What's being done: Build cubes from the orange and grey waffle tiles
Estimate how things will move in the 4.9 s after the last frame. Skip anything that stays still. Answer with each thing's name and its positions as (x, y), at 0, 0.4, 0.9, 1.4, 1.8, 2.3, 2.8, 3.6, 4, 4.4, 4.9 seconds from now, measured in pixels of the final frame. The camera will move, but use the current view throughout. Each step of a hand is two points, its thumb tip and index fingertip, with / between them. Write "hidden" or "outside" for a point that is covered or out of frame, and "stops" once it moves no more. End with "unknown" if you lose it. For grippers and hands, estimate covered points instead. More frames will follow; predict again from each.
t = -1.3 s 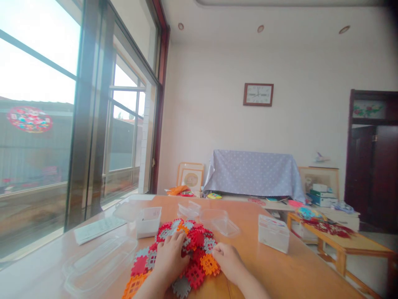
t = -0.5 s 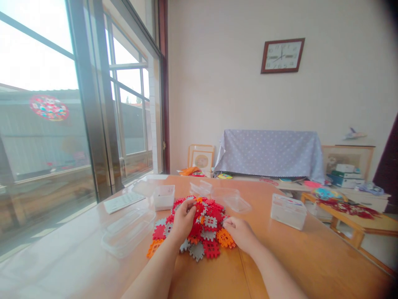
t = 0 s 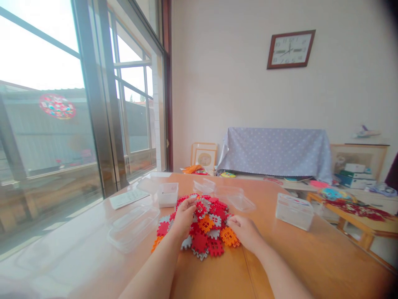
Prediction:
orange waffle tile: (230, 238) (230, 238) (230, 238) (230, 238) (230, 238) (224, 232) (227, 228) (247, 229) stops
orange waffle tile: (198, 198) (201, 203) (199, 206) (196, 209) (193, 206) stops
left hand: (199, 206)/(197, 200) (198, 204)/(198, 200) (192, 201)/(193, 198) (195, 209)/(194, 204) (211, 223)/(212, 214) (212, 231)/(214, 218) (211, 224)/(213, 216) (209, 216)/(210, 213) (200, 211)/(203, 207) (191, 209)/(195, 205) (202, 228)/(201, 223)
right hand: (230, 223)/(229, 227) (230, 223)/(229, 226) (237, 224)/(231, 222) (239, 221)/(235, 221) (232, 235)/(236, 231) (230, 234)/(231, 231) (225, 237)/(224, 226) (252, 229)/(256, 230) (253, 230)/(256, 231) (251, 228)/(254, 230) (251, 223)/(252, 227)

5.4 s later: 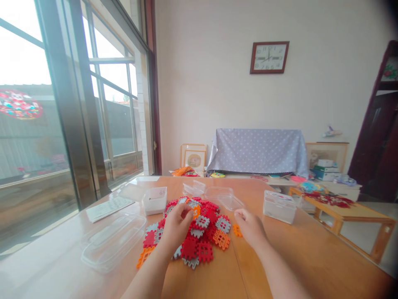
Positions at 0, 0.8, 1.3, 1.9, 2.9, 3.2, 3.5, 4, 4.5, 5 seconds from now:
orange waffle tile: (196, 213) (213, 223) (236, 213) (239, 226) (238, 230) (238, 230) (238, 230) (238, 230) (238, 230) hidden
orange waffle tile: (182, 212) (182, 212) (182, 212) hidden (180, 214) (182, 214) (187, 209) (213, 226) (240, 223) (239, 226)
left hand: (193, 212)/(192, 216) (209, 219)/(205, 219) (204, 214)/(202, 215) (196, 211)/(194, 214) (182, 216)/(178, 206) (182, 219)/(182, 215) (190, 217)/(189, 202) (214, 238)/(216, 215) (205, 221)/(206, 211) (207, 225)/(210, 219)
right hand: (236, 215)/(234, 217) (213, 235)/(212, 211) (233, 220)/(236, 210) (236, 234)/(240, 226) (238, 217)/(237, 219) (236, 217)/(235, 219) (233, 217)/(231, 216) (219, 239)/(213, 220) (246, 230)/(240, 215) (244, 234)/(237, 219)

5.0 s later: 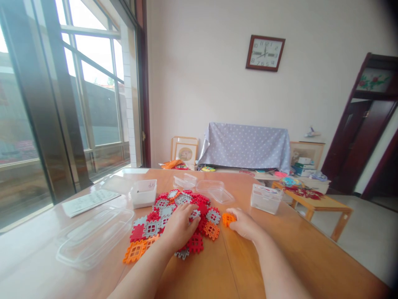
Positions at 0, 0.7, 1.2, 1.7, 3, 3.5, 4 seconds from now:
orange waffle tile: (211, 231) (212, 232) (213, 218) (213, 213) (225, 216) hidden hidden
orange waffle tile: hidden hidden hidden hidden (211, 240) (217, 223) (211, 219)
left hand: (198, 218)/(201, 212) (206, 236)/(207, 237) (206, 220)/(207, 225) (206, 213)/(203, 220) (202, 211)/(200, 214) (206, 224)/(208, 222) (207, 217)/(203, 217)
right hand: (233, 225)/(227, 212) (221, 228)/(214, 227) (220, 213)/(215, 203) (215, 220)/(213, 207) (220, 215)/(220, 217) (216, 232)/(214, 231) (207, 232)/(205, 208)

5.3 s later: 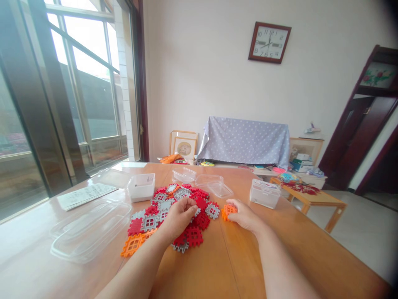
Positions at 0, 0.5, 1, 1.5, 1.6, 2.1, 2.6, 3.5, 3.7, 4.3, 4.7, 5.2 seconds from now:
orange waffle tile: (131, 245) (131, 245) hidden hidden hidden hidden hidden hidden (151, 219) (181, 194) (186, 204) (193, 213)
orange waffle tile: (147, 237) (147, 237) (147, 237) (147, 237) (147, 237) (147, 237) (147, 237) (142, 236) (151, 226) (182, 233) stops
left hand: (199, 207)/(196, 209) (197, 206)/(194, 209) (173, 195)/(172, 195) (162, 203)/(158, 201) (167, 205)/(160, 203) (170, 202)/(168, 196) (160, 182)/(167, 184) (144, 180)/(151, 182) (146, 181)/(153, 183) (173, 190)/(175, 193) (186, 200)/(186, 203) (192, 203)/(191, 206)
right hand: (229, 218)/(226, 203) (229, 219)/(223, 205) (227, 205)/(223, 203) (210, 216)/(205, 213) (207, 218)/(202, 216) (205, 219)/(201, 220) (203, 217)/(199, 216) (143, 243)/(150, 239) (163, 219)/(164, 222) (189, 198)/(189, 205) (199, 211)/(198, 194) (198, 220)/(195, 202)

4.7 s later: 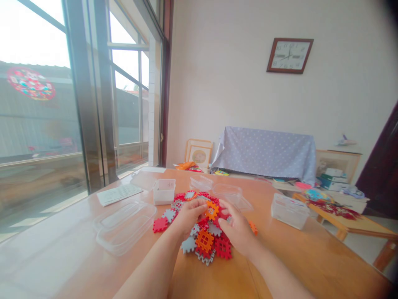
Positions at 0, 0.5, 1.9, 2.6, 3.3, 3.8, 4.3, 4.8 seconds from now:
orange waffle tile: (211, 210) (221, 219) (252, 224) (253, 224) (255, 225) (255, 225) (255, 225) hidden
orange waffle tile: (205, 241) (205, 241) (205, 241) (205, 241) (212, 222) (221, 223) (224, 218) (230, 219)
left hand: (210, 207)/(209, 209) (216, 210)/(214, 213) (208, 205)/(206, 206) (207, 233)/(202, 226) (210, 217)/(207, 214) (227, 220)/(221, 224) (220, 210)/(217, 218) (223, 217)/(219, 218)
right hand: (222, 219)/(220, 202) (221, 228)/(218, 210) (254, 228)/(250, 219) (230, 230)/(228, 223) (221, 230)/(217, 218) (223, 227)/(221, 220) (228, 219)/(225, 218) (234, 226)/(229, 210)

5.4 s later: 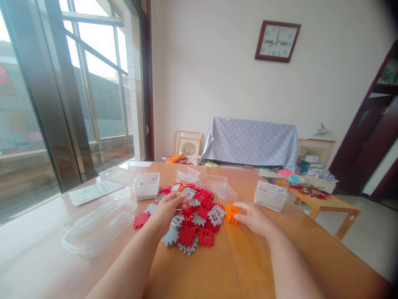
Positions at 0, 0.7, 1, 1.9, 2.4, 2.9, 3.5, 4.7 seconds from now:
orange waffle tile: (233, 213) (227, 219) hidden hidden hidden hidden hidden hidden
orange waffle tile: hidden hidden hidden (178, 184) (176, 180) (178, 194) (184, 189) (215, 204)
left hand: (187, 196)/(185, 199) (170, 195)/(169, 195) (175, 190)/(173, 190) (181, 192)/(180, 190) (183, 185)/(180, 186) (180, 198)/(177, 193) (184, 197)/(182, 186) (212, 207)/(207, 210)
right hand: (236, 216)/(233, 206) (231, 205)/(224, 204) (227, 206)/(221, 203) (231, 202)/(224, 200) (231, 203)/(224, 200) (232, 201)/(224, 199) (227, 202)/(221, 199) (218, 212)/(214, 197)

